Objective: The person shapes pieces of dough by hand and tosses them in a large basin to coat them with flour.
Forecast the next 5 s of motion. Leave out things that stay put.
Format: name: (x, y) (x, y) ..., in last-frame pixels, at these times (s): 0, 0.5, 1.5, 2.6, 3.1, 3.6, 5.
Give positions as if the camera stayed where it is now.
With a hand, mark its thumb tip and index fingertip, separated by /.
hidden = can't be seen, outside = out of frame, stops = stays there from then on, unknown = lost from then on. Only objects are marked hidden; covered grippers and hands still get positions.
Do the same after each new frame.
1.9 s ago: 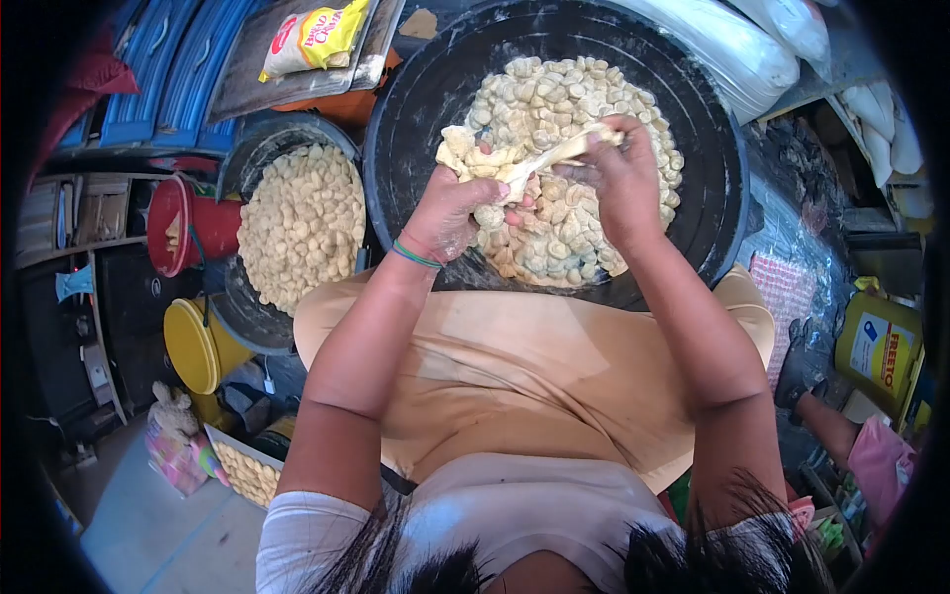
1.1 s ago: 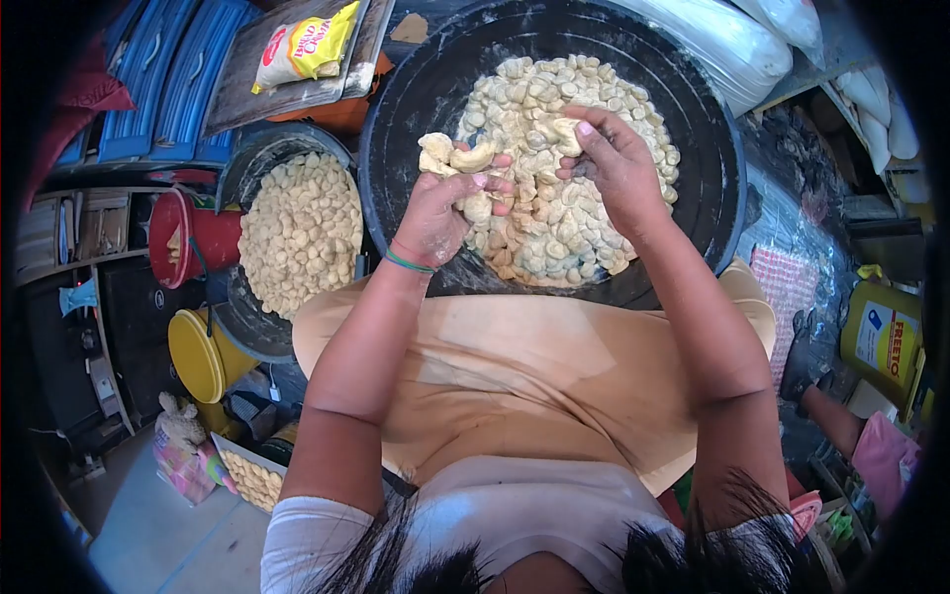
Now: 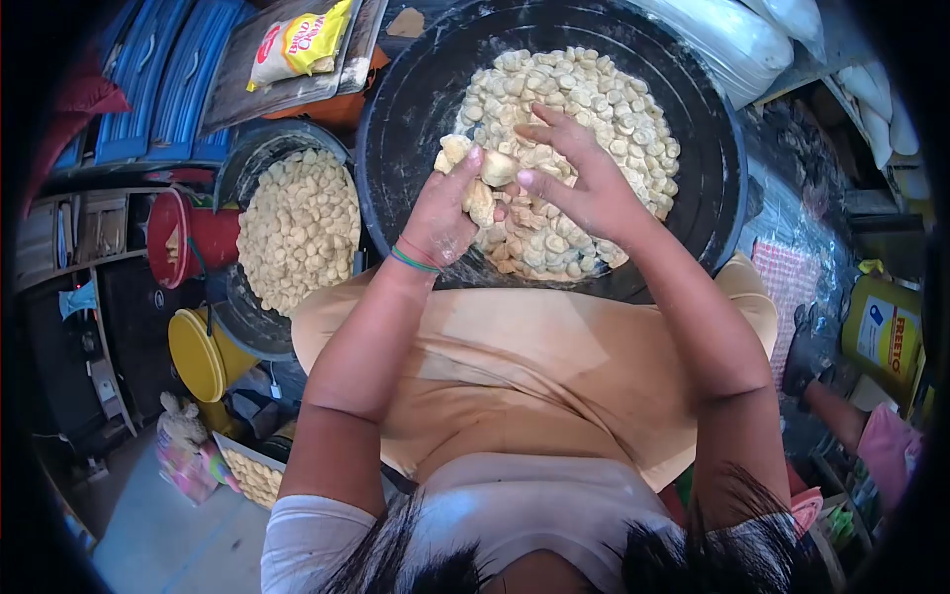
clump of pale dough pieces: (477, 172) (500, 210) (569, 147) hidden hidden hidden hidden
clump of pale dough pieces: hidden hidden hidden (483, 246) (498, 188) (493, 235) (483, 275)
left hand: (478, 153)/(504, 153) (492, 158)/(540, 194) (460, 205)/(467, 175) (492, 204)/(495, 223) (463, 189)/(473, 160) (488, 225)/(482, 189) (499, 279)/(507, 215)
right hand: (526, 179)/(521, 134) (518, 188)/(508, 161) (579, 137)/(564, 128) (505, 220)/(486, 225) (539, 165)/(531, 127) (507, 259)/(521, 183) (603, 214)/(614, 182)

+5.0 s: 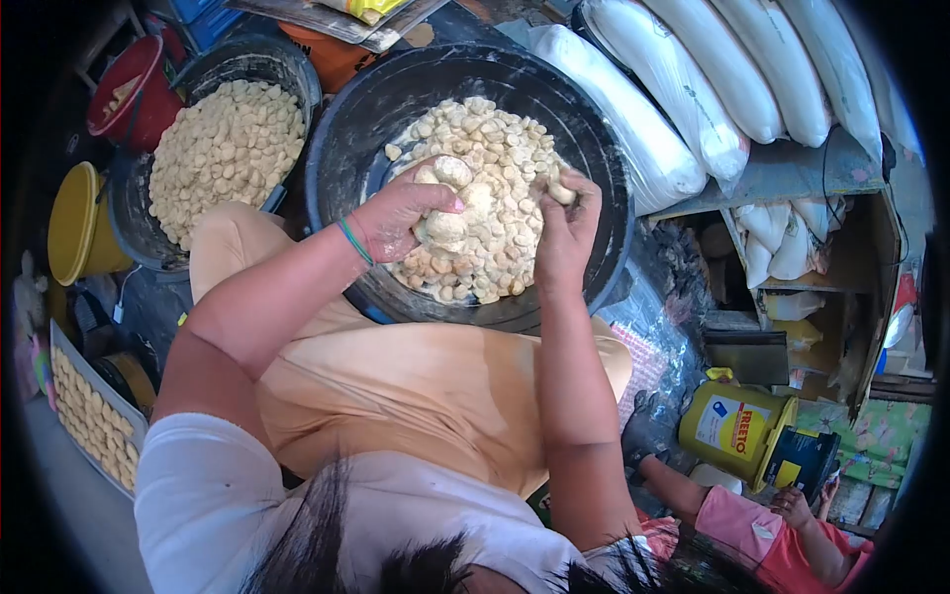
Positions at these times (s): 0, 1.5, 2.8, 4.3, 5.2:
clump of pale dough pieces: (445, 200) (442, 166) (464, 207) (460, 219) (487, 186)
left hand: (465, 200)/(480, 169) (459, 157)/(461, 140) (475, 185)/(493, 190) (476, 207)/(499, 182) (472, 182)/(473, 164)
right hand: (543, 199)/(560, 179) (539, 170)/(538, 152) (487, 183)/(493, 157) (522, 194)/(516, 163) (495, 186)/(493, 170)

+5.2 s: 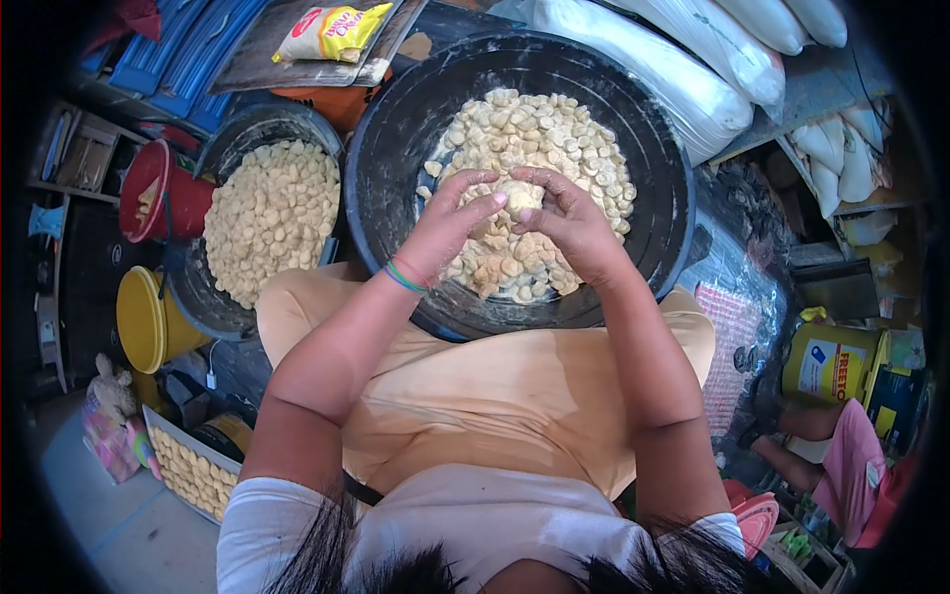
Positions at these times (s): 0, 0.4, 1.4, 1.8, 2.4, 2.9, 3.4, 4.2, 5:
clump of pale dough pieces: (517, 199) (502, 212) (508, 197) (516, 209) hidden hidden hidden hidden hidden
clump of pale dough pieces: hidden hidden hidden hidden hidden (465, 204) (437, 213) (420, 170) hidden
left hand: (499, 199)/(497, 177) (498, 219)/(505, 194) (488, 195)/(493, 198) (491, 207)/(498, 209) (449, 213)/(440, 207) (461, 203)/(472, 195) (431, 202)/(444, 193) (417, 157)/(422, 156) (395, 176)/(401, 153)
right hand: (523, 200)/(517, 181) (506, 226)/(510, 200) (508, 202)/(505, 185) (498, 219)/(498, 199) (517, 275)/(525, 288) (489, 221)/(497, 217) (471, 187)/(475, 173) (431, 195)/(438, 168) (447, 200)/(440, 186)

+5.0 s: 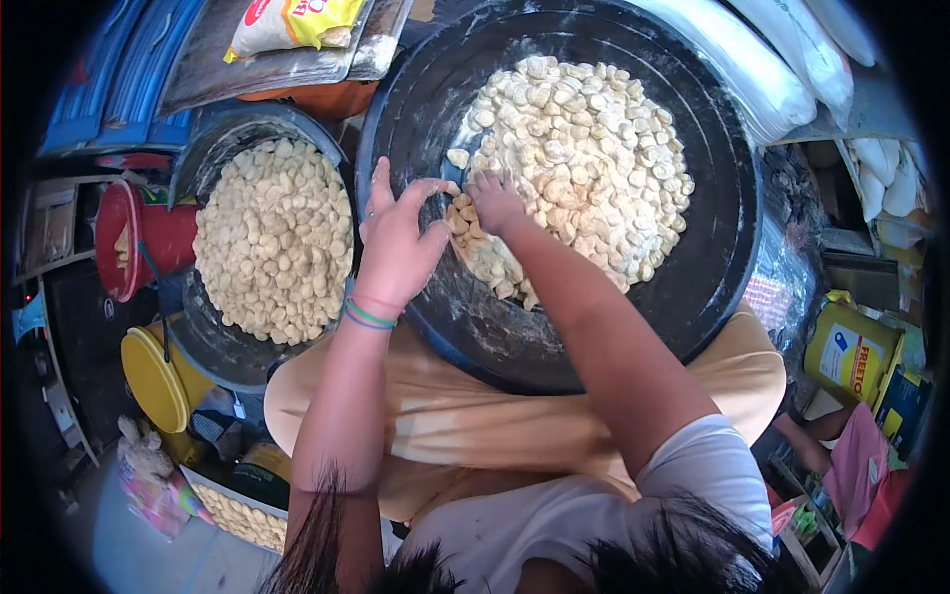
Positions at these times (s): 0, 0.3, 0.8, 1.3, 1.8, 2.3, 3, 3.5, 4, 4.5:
clump of pale dough pieces: hidden hidden (516, 215) (497, 228) hidden hidden hidden hidden hidden hidden
clump of pale dough pieces: hidden hidden hidden hidden hidden (471, 196) (504, 214) hidden hidden hidden
left hand: (438, 223)/(441, 188) (452, 225)/(449, 194) (530, 240)/(528, 201) (500, 235)/(494, 193) (446, 194)/(422, 165) (478, 199)/(465, 172) (499, 208)/(497, 197) (445, 198)/(446, 179) (424, 193)/(432, 176) (424, 213)/(441, 185)
right hand: (484, 203)/(472, 183) (501, 200)/(493, 187) (526, 189)/(517, 180) (509, 241)/(501, 204) (491, 215)/(493, 191) (495, 232)/(487, 209) (525, 212)/(536, 190) (499, 270)/(495, 257) (483, 194)/(475, 171) (473, 208)/(468, 200)

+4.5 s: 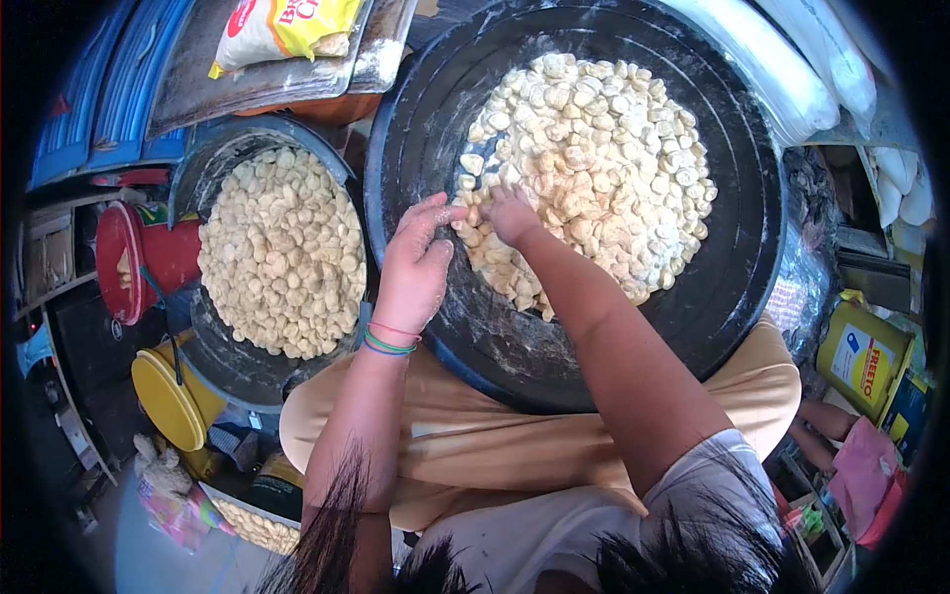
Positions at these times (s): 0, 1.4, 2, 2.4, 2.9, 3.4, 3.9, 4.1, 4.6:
clump of pale dough pieces: hidden hidden hidden (562, 228) (572, 304) (611, 373) (624, 391) (589, 376) (562, 377)
left hand: (444, 246)/(462, 214) (514, 217)/(502, 203) (502, 239)/(493, 224) (511, 245)/(499, 227) (562, 283)/(581, 253) (599, 348)/(638, 326) (636, 385)/(633, 330) (610, 373)/(614, 317) (598, 379)/(596, 320)
right hand: (489, 218)/(485, 209) (565, 195)/(569, 184) (578, 207)/(604, 180) (558, 235)/(563, 217) (626, 317)/(624, 256) (649, 368)/(663, 312) (666, 390)/(676, 365) (675, 402)/(695, 353) (706, 362)/(707, 339)

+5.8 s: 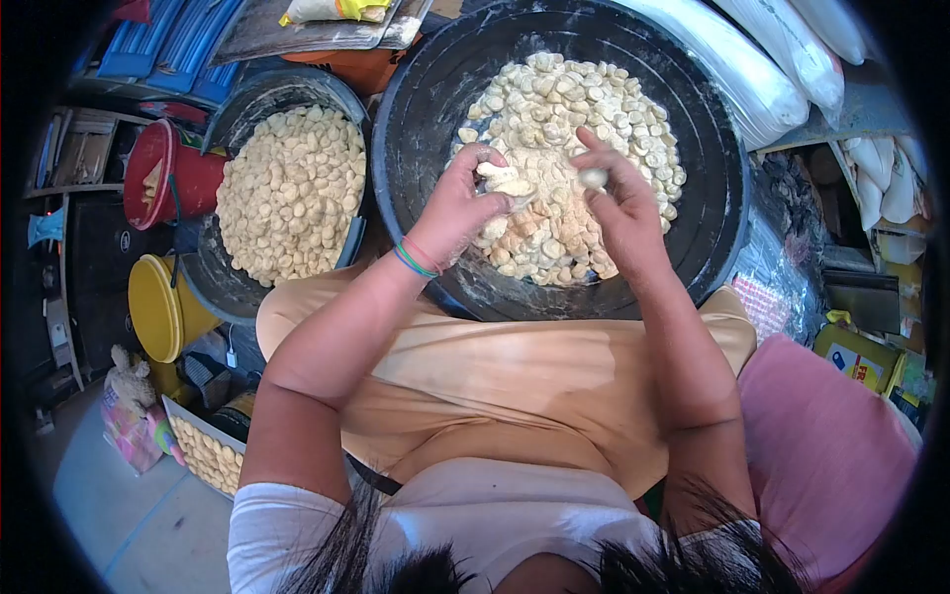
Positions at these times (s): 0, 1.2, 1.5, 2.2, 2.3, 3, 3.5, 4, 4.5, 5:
clump of pale dough pieces: (503, 187) (519, 161) hidden hidden hidden hidden hidden hidden hidden hidden
left hand: (511, 198)/(506, 168) (526, 98)/(553, 131) (513, 113)/(492, 99) (476, 104)/(461, 86) (478, 105)/(463, 87) (489, 117)/(473, 98) (488, 120)/(470, 103) (498, 105)/(511, 79) (512, 98)/(511, 91) (483, 87)/(478, 70)
right hand: (579, 188)/(574, 155) (574, 147)/(574, 136) (565, 204)/(570, 180) (506, 228)/(500, 211) (509, 243)/(500, 229) (515, 194)/(525, 171) (481, 192)/(483, 170) (509, 130)/(529, 88) (514, 123)/(515, 101) (481, 244)/(473, 223)

